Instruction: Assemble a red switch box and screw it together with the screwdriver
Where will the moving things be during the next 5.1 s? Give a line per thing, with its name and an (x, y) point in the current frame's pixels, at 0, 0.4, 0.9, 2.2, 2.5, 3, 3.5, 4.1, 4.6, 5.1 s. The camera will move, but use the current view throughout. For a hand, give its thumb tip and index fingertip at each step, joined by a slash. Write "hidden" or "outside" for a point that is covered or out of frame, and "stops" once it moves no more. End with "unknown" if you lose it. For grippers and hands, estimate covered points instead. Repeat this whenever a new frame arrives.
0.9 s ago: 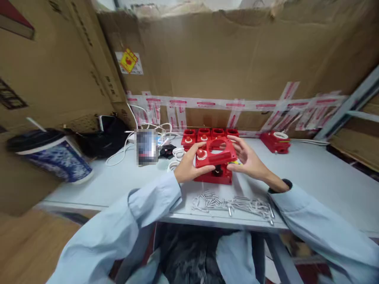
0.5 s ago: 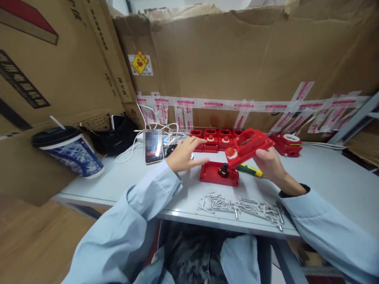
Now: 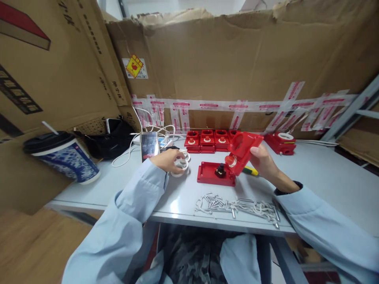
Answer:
red switch box cover: (242, 151) (236, 157) (232, 159) (233, 167) (232, 166) (231, 164) (231, 166) stops
white plastic ring: (181, 164) (224, 154) (223, 154) (224, 158) (223, 158) (223, 157) (223, 158) (223, 157) (224, 160) (222, 160)
left hand: (183, 172)/(185, 161) (227, 168)/(227, 143) (227, 170)/(225, 144) (224, 170)/(232, 150) (223, 166)/(228, 147) (224, 172)/(230, 143) (222, 165)/(228, 147) (221, 167)/(222, 142) (221, 169)/(226, 153) (224, 172)/(222, 154)
right hand: (248, 147)/(240, 144) (237, 164)/(233, 144) (231, 172)/(229, 148) (236, 162)/(229, 155) (234, 162)/(228, 155) (233, 163)/(226, 153) (232, 162)/(225, 153) (233, 162)/(226, 154) (233, 163)/(227, 154) (230, 168)/(226, 154)

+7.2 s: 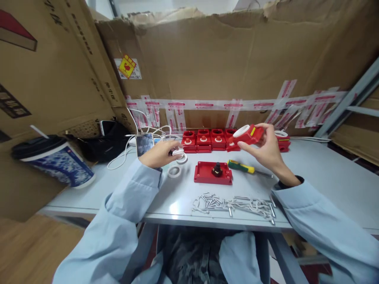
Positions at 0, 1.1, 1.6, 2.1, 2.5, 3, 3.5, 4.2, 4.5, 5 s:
red switch box cover: (246, 136) (239, 153) stops
white plastic ring: (242, 131) (241, 149) stops
black square insert: hidden hidden hidden (171, 138) (217, 162) stops
left hand: (182, 155)/(182, 150) (172, 150)/(171, 148) (173, 148)/(170, 148) (174, 138)/(172, 137) (219, 163)/(220, 161) (218, 165)/(219, 163) (219, 165)/(219, 163) (216, 158)/(216, 155) (170, 159)/(170, 157) (165, 172)/(166, 163)
right hand: (239, 143)/(252, 127) (237, 158)/(245, 149) (236, 159)/(244, 151) stops

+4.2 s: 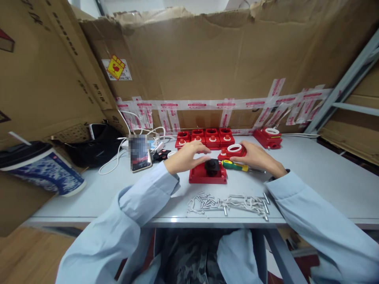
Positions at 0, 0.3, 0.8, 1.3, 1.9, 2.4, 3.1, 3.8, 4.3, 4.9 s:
clear round lens: (156, 169) (156, 169) (155, 169) (155, 168) (152, 170) (149, 172) (184, 159) (211, 162) stops
left hand: (210, 158)/(210, 154) (165, 161)/(164, 159) (160, 174)/(161, 165) (162, 172)/(160, 167) (156, 175)/(160, 165) (153, 177)/(154, 169) (191, 164)/(191, 155) (216, 169)/(213, 159) (215, 169)/(213, 159) (214, 166)/(213, 153)

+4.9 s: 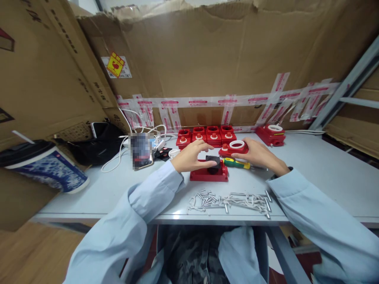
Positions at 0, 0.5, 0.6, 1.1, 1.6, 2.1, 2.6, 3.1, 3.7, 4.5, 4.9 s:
red switch box cover: (235, 149) (210, 157) (211, 158) (210, 161) (209, 164) (209, 166) (210, 167) (211, 168) (210, 165) stops
white plastic ring: (237, 144) (217, 152) (217, 153) (216, 157) (214, 159) (214, 160) (214, 161) (214, 161) (213, 157) stops
green and yellow screwdriver: (239, 164) (239, 164) (239, 164) (239, 164) (239, 164) (239, 164) (239, 164) (238, 164) (247, 138) (222, 163) (233, 154)
left hand: (215, 164)/(215, 150) (212, 167)/(213, 140) (213, 171)/(215, 146) (211, 172)/(214, 152) (209, 175)/(213, 154) (210, 179)/(211, 160) (217, 179)/(223, 156) (216, 180)/(221, 156) (214, 175)/(218, 154) stops
right hand: (232, 154)/(241, 147) (216, 168)/(212, 146) (217, 169)/(211, 152) (216, 172)/(212, 160) (217, 171)/(214, 161) (216, 172)/(213, 164) (215, 172)/(212, 163) (239, 171)/(238, 161) (238, 140)/(239, 141) (215, 169)/(217, 167) (223, 159)/(227, 158)

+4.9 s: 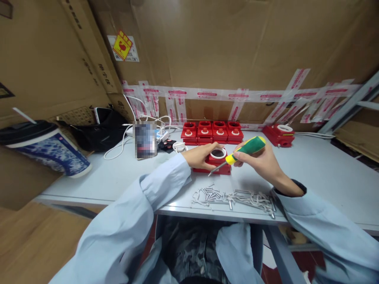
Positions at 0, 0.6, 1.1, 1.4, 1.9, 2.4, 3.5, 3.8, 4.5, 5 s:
green and yellow screwdriver: (244, 151) (265, 131) (257, 134) (256, 134) (240, 126) (233, 125) stops
small silver screw: (209, 175) (227, 149) (224, 151) hidden hidden hidden hidden hidden hidden hidden
right hand: (231, 155)/(235, 155) (252, 130)/(256, 134) (245, 133)/(248, 137) (244, 134)/(247, 137) (231, 129)/(234, 125) (230, 122)/(229, 108) (231, 122)/(229, 106) (228, 122)/(229, 109) (228, 122)/(227, 113) (228, 124)/(228, 109)

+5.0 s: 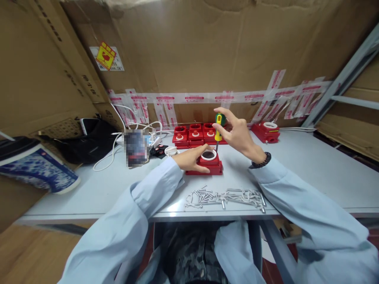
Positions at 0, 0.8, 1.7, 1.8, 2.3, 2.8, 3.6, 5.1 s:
green and yellow screwdriver: (220, 127) (225, 128) (225, 125) (223, 125) (221, 127) (219, 126) (220, 127) (229, 145)
right hand: (215, 125)/(214, 112) (214, 125)/(221, 117) (216, 127)/(222, 110) (218, 129)/(218, 111) (212, 127)/(219, 115) (215, 132)/(217, 115) (213, 129)/(219, 116) (217, 147)/(226, 136)

